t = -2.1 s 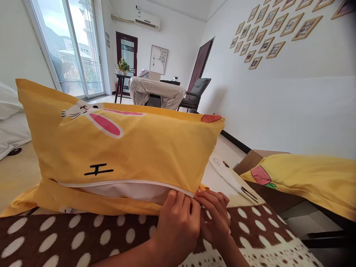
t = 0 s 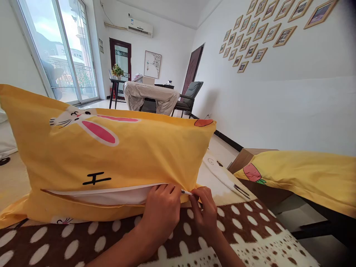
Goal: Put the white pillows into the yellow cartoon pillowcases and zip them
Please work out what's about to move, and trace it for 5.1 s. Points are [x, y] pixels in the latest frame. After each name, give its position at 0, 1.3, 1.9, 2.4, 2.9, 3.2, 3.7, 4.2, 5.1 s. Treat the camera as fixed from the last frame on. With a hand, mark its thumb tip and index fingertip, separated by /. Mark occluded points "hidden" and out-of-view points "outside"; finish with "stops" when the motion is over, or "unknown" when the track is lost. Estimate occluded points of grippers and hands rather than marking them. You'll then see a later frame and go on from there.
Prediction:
pillow in yellow rabbit pillowcase: [116, 165] [114, 165] [115, 162] [115, 162] [114, 160] [115, 161] [118, 160] [113, 161] [124, 159]
left hand: [174, 192]/[178, 200] [161, 210]/[165, 212] [159, 201]/[165, 205] [145, 199]/[149, 209] [146, 198]/[150, 206] [141, 197]/[144, 206] [125, 191]/[127, 199] [116, 199]/[118, 208] [100, 189]/[99, 199]
right hand: [193, 195]/[191, 196] [170, 197]/[171, 206] [174, 195]/[177, 204] [171, 195]/[175, 203] [161, 197]/[152, 193] [162, 194]/[156, 196] [164, 190]/[159, 192] [139, 187]/[135, 194] [137, 189]/[134, 191]

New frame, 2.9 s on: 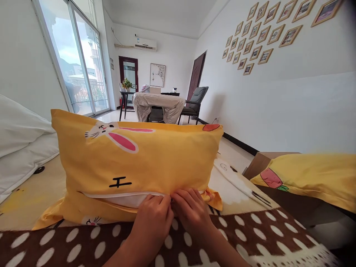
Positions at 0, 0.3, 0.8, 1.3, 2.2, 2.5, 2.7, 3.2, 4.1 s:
pillow in yellow rabbit pillowcase: [135, 167] [135, 168] [138, 167] [134, 168] [143, 166] stops
left hand: [166, 202]/[170, 211] [160, 202]/[163, 210] [146, 196]/[148, 204] [139, 203]/[141, 211] [125, 194]/[124, 203] [122, 195]/[123, 201] [125, 193]/[126, 198] [113, 193]/[114, 203] [92, 189]/[94, 194]
right hand: [179, 202]/[171, 198] [179, 200]/[174, 201] [181, 195]/[176, 197] [158, 192]/[155, 199] [156, 194]/[153, 196] stops

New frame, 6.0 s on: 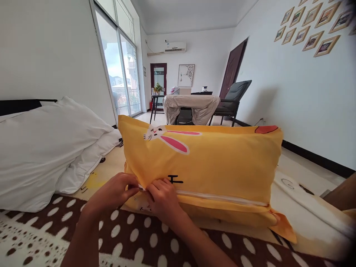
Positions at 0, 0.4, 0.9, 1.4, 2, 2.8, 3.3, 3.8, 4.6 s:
left hand: [138, 189]/[136, 196] [137, 185]/[133, 192] [136, 184]/[134, 190] [139, 179]/[136, 189] [141, 181]/[136, 189] [140, 185]/[140, 190] [137, 182]/[137, 186] [138, 192]/[147, 186] [145, 185]/[141, 188]
right hand: [147, 190]/[150, 197] [150, 191]/[151, 198] [152, 191]/[151, 199] [153, 191]/[151, 196] [153, 188]/[154, 195] [153, 188]/[155, 195] [154, 188]/[155, 196] [154, 187]/[154, 194] [158, 186]/[160, 192]

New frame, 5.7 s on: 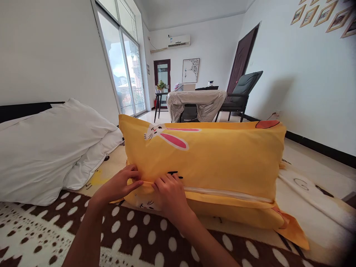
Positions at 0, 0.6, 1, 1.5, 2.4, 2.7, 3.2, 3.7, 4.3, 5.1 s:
left hand: [144, 181]/[137, 187] [152, 183]/[153, 187] [153, 183]/[153, 187] [152, 184]/[153, 188] [152, 183]/[153, 189] [153, 180]/[152, 188] [154, 175]/[154, 181] [155, 173]/[155, 179] [156, 174]/[153, 181] [151, 170]/[155, 172]
right hand: [155, 184]/[157, 189] [157, 181]/[157, 186] [157, 181]/[157, 187] [156, 182]/[157, 187] [159, 182]/[157, 187] [159, 182]/[158, 185] [212, 180]/[211, 183] [234, 183]/[235, 188] [259, 188]/[268, 195] [263, 172]/[268, 181]

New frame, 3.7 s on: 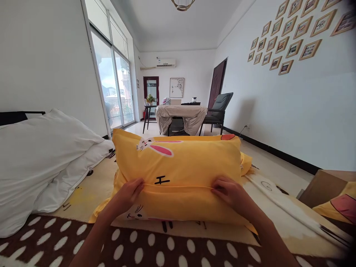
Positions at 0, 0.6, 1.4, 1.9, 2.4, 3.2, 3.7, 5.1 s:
pillow in yellow rabbit pillowcase: [178, 179] [177, 180] [177, 178] [177, 195] [176, 204] [180, 197] [176, 197] [174, 197]
left hand: [144, 184]/[143, 190] [144, 185]/[142, 192] [140, 181]/[144, 183] [128, 189]/[131, 193] [127, 180]/[127, 186] [148, 156]/[144, 163] [148, 165]/[145, 175] [147, 175]/[146, 185]
right hand: [213, 188]/[214, 193] [233, 191]/[240, 196] [233, 177]/[238, 184] [246, 172]/[254, 192] [230, 178]/[239, 196] [210, 163]/[215, 172] [210, 173]/[213, 182] [206, 179]/[207, 191]

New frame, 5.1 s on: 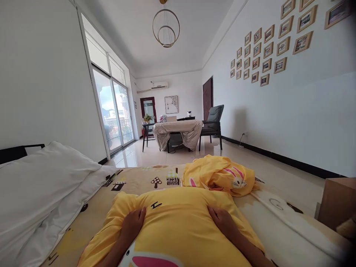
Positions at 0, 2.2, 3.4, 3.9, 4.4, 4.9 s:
pillow in yellow rabbit pillowcase: [175, 234] [174, 223] [173, 237] [172, 236] [169, 238] [170, 240]
right hand: [208, 206]/[211, 221] [236, 203]/[236, 209] outside [287, 266]/outside [230, 215]/[230, 205] [200, 211]/[199, 197]

